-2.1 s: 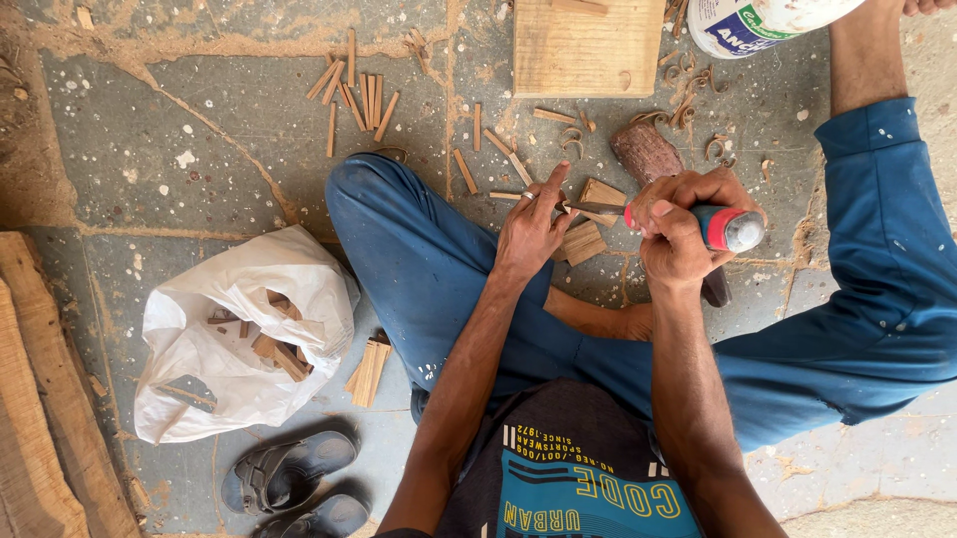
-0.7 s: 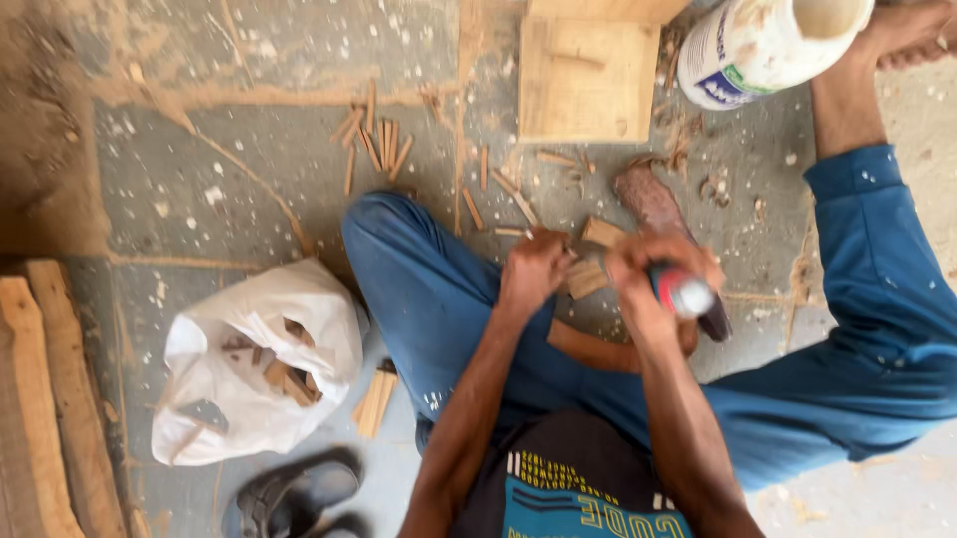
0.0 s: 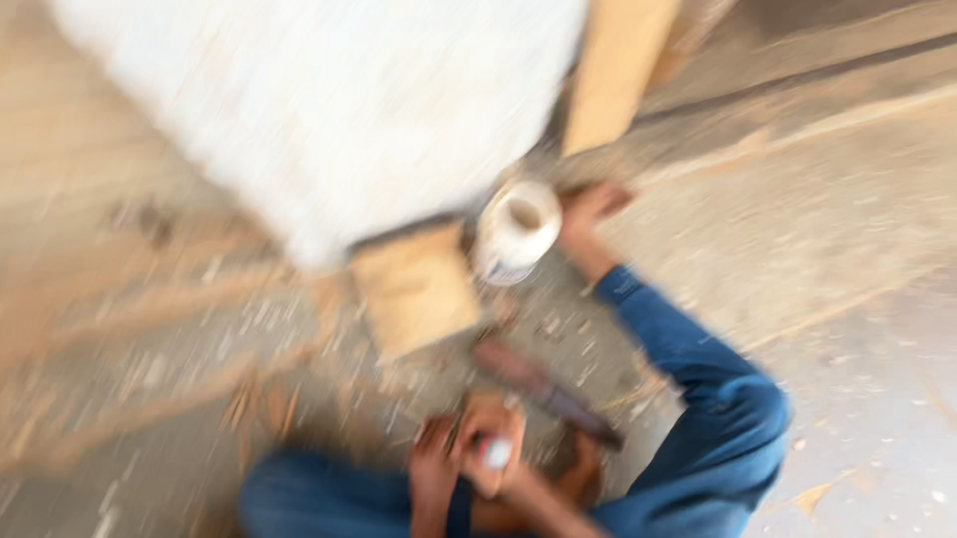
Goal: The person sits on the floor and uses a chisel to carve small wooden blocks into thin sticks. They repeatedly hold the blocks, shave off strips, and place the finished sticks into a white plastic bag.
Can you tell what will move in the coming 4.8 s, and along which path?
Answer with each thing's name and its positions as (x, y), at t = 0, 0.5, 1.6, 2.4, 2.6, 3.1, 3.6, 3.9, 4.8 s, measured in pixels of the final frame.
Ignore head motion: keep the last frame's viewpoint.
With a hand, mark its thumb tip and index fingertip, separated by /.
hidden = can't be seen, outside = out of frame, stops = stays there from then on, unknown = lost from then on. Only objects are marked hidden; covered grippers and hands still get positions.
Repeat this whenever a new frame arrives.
chisel with red and teal handle: (484, 445) (606, 409) (650, 412) (649, 420) (647, 422) (643, 426) (645, 439) (632, 437) (646, 444)
left hand: (458, 428)/(451, 413) (410, 413)/(409, 396) (333, 436)/(365, 426) (371, 410)/(362, 407) (373, 407)/(360, 387) (381, 410)/(374, 389) (416, 367)/(412, 361) (404, 391)/(407, 396) (349, 418)/(335, 402)
right hand: (462, 443)/(477, 444) (640, 387)/(642, 384) (709, 383)/(706, 401) (711, 388)/(709, 411) (706, 387)/(707, 409) (699, 392)/(701, 409) (705, 409)/(704, 426) (693, 405)/(693, 425) (712, 412)/(710, 439)

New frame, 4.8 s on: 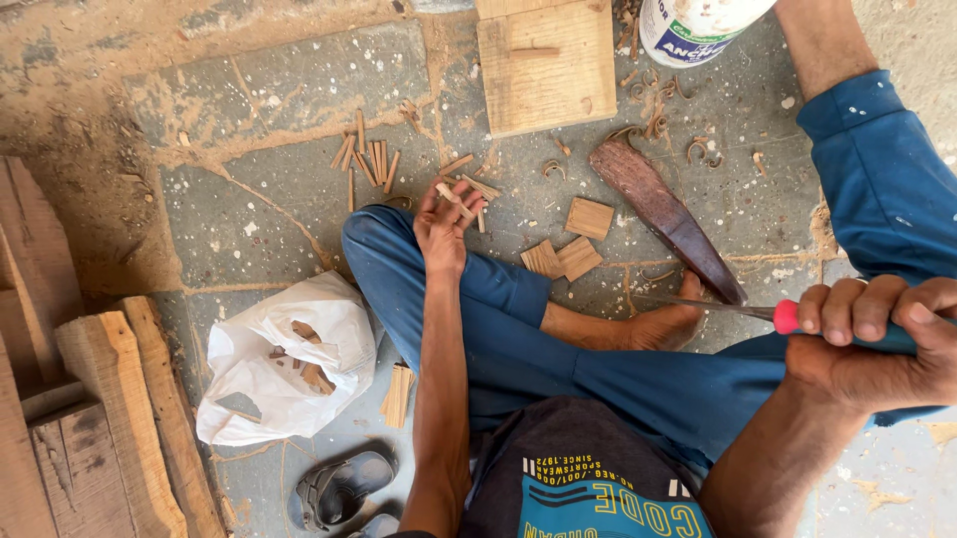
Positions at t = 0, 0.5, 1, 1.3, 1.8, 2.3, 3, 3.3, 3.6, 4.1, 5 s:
chisel with red and teal handle: (788, 317) (806, 325) (800, 326) (797, 323) (799, 320) (809, 325) (804, 322) (806, 324) (799, 322) (783, 319) (652, 230)
small grained wooden block: (541, 260) (541, 260) (541, 260) (541, 260) (545, 257) (530, 238) (524, 215) (542, 226) (542, 224) (553, 238) (548, 241)
pale wooden stick: (453, 199) (509, 207) (486, 194) (480, 216) stops
thin wooden sliver: hidden hidden hidden (412, 122) (445, 86) stops
left hand: (455, 194)/(444, 174) (504, 207)/(501, 186) (482, 188)/(485, 171) (434, 139)/(425, 111) (555, 272)/(523, 242) (527, 233)/(530, 208) (541, 238)/(521, 198) (556, 238)/(536, 200) (559, 230)/(539, 200) (540, 249)/(547, 214) (551, 263)/(547, 215)
right hand: (919, 312)/(890, 341) (943, 323)/(917, 352) (937, 326)/(909, 354) (932, 322)/(910, 348) (940, 322)/(912, 350) (952, 329)/(921, 356) (946, 323)/(919, 351) (949, 322)/(918, 351) (939, 321)/(914, 350) (921, 315)/(899, 338) (716, 219)/(730, 228)

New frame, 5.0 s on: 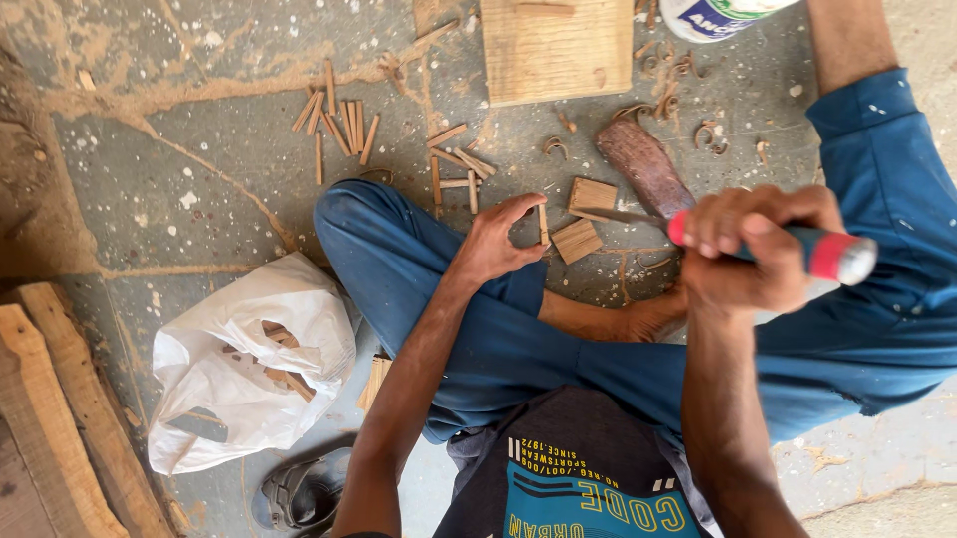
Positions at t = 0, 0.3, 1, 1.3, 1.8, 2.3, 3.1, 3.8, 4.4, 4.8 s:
chisel with red and teal handle: (685, 229) (617, 205) (587, 202) (591, 217) (593, 234) (639, 214) (621, 230) (606, 228) (601, 230) (595, 240)
left hand: (544, 247)/(543, 195) (544, 238)/(545, 189) (545, 235)/(543, 191) (549, 240)/(545, 203) (555, 246)/(553, 212) (537, 226)/(540, 193) (549, 242)/(548, 202) (550, 239)/(547, 202) stops
right hand: (760, 223)/(771, 233) (658, 191)/(677, 197) (613, 185)/(628, 183) (587, 194)/(603, 184) (587, 211)/(597, 209) (682, 202)/(695, 212) (655, 221)/(671, 231) (634, 220)/(646, 225) (622, 220)/(637, 227) (602, 229)/(615, 230)

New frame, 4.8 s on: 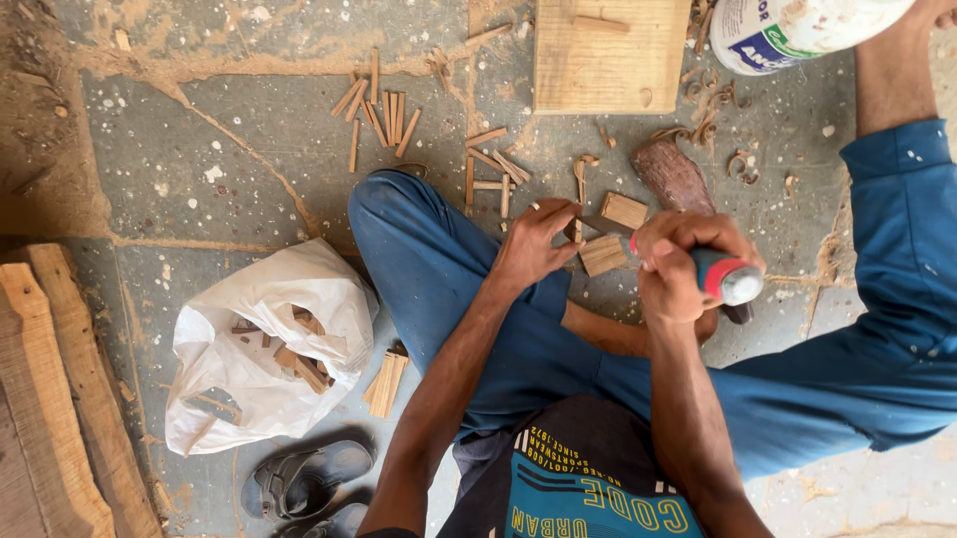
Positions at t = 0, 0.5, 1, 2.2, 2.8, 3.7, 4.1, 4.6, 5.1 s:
chisel with red and teal handle: (643, 245) (648, 250) (706, 231) (639, 237) (638, 246) (735, 247) (659, 248) (655, 248) (652, 255)
small grained wooden block: (574, 230) (566, 228) (552, 207) (566, 226) (566, 230) (554, 223) (561, 225) stops
left hand: (574, 245)/(576, 210) (581, 253)/(581, 218) (555, 225)/(546, 186) (576, 240)/(571, 209) (577, 239)/(568, 216) (562, 233)/(560, 204) (566, 236)/(566, 208) (572, 236)/(572, 209) (576, 240)/(573, 215)
right hand: (652, 234)/(666, 237) (606, 228)/(621, 227) (744, 227)/(757, 234) (653, 228)/(669, 235) (636, 238)/(654, 234) (794, 240)/(809, 248) (688, 246)/(700, 249) (685, 245)/(701, 251) (654, 247)/(670, 253)

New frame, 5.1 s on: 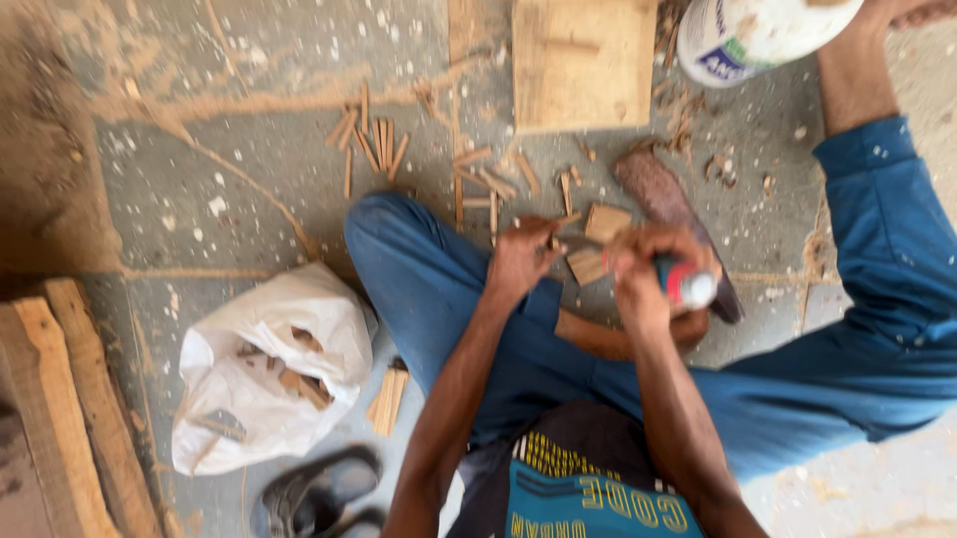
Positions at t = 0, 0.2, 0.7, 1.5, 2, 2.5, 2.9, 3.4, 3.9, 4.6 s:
chisel with red and teal handle: (625, 260) (621, 284) (647, 275) (684, 273) (647, 270) (624, 289) (670, 295) (783, 295) (803, 308) (829, 327)
small grained wooden block: (549, 244) (555, 254) (558, 252) (563, 247) (563, 253) (552, 240) (543, 229) (531, 216) hidden hidden
left hand: (563, 251)/(558, 227) (557, 254)/(553, 249) (556, 258)/(552, 230) (571, 252)/(566, 235) (572, 254)/(567, 242) (574, 253)/(572, 239) (566, 242)/(583, 224) (531, 207)/(530, 186) (482, 176)/(475, 155) (529, 271)/(534, 263)
right hand: (625, 252)/(642, 257) (601, 261)/(616, 270) (623, 285)/(639, 289) (731, 267)/(744, 274) (673, 267)/(692, 271) (609, 250)/(617, 242) (648, 258)/(648, 247) (885, 297)/(879, 309) (919, 309)/(905, 326) (954, 343)/(915, 364)

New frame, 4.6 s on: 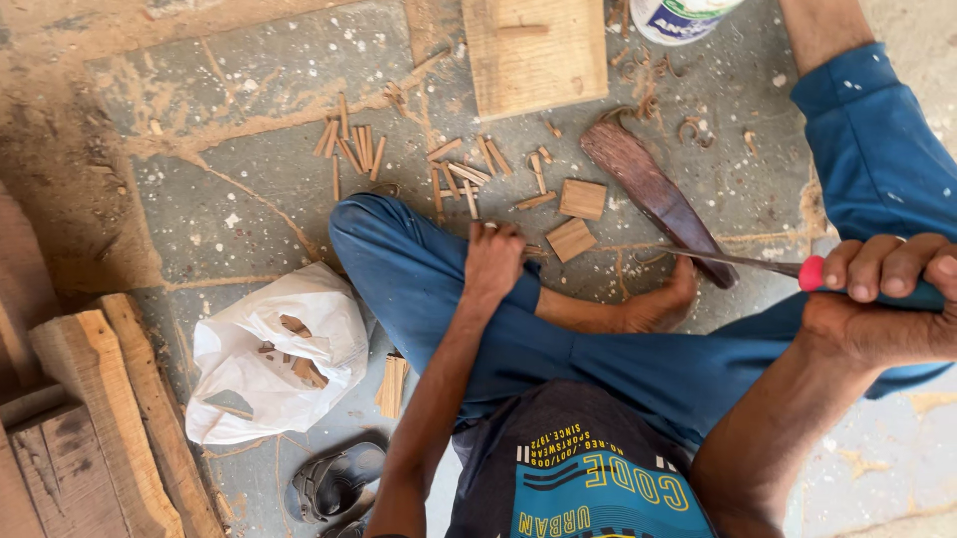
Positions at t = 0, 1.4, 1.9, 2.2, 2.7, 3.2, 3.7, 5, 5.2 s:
chisel with red and teal handle: (813, 273) (811, 283) (810, 284) (812, 285) (820, 293) (819, 293) (813, 288) (831, 294) (832, 288)
square wooden block: (582, 199) (535, 218) (526, 205) (520, 221) (536, 233) (557, 249) (549, 217) (520, 230) (514, 231)
left hand: (519, 251)/(523, 242) (509, 215)/(532, 184) (495, 208)/(522, 194) (511, 223)/(506, 193) (513, 237)/(525, 214) (559, 277)/(549, 237) (567, 232)/(541, 201) (496, 232)/(515, 197) (505, 223)/(528, 202)
right hand: (948, 275)/(908, 302) (956, 286)/(922, 313) (951, 279)/(917, 311) (955, 281)/(917, 316) outside/(931, 322) outside/(935, 317) (955, 284)/(928, 313) outside/(940, 326) outside/(933, 317)

